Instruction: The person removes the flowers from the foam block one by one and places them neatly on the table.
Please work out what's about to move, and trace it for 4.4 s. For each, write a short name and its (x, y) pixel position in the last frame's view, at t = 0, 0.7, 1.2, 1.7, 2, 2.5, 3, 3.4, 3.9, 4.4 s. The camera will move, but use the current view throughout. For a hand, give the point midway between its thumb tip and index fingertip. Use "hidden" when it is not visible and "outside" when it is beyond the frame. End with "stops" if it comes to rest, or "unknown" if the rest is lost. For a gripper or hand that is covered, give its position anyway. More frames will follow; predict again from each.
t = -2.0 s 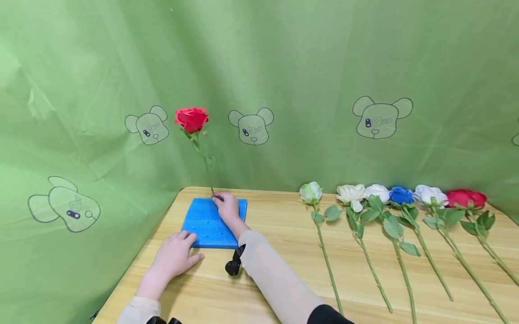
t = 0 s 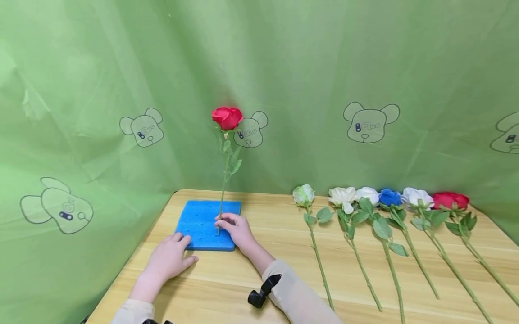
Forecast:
red rose with leafy green stem: (225, 159) (247, 173) (253, 185) (261, 199) (267, 207) (274, 219) (281, 230) stops
right hand: (230, 219) (242, 234) (249, 249) (258, 260) (266, 266) (276, 272) (284, 276) (284, 278) (289, 279) (294, 279)

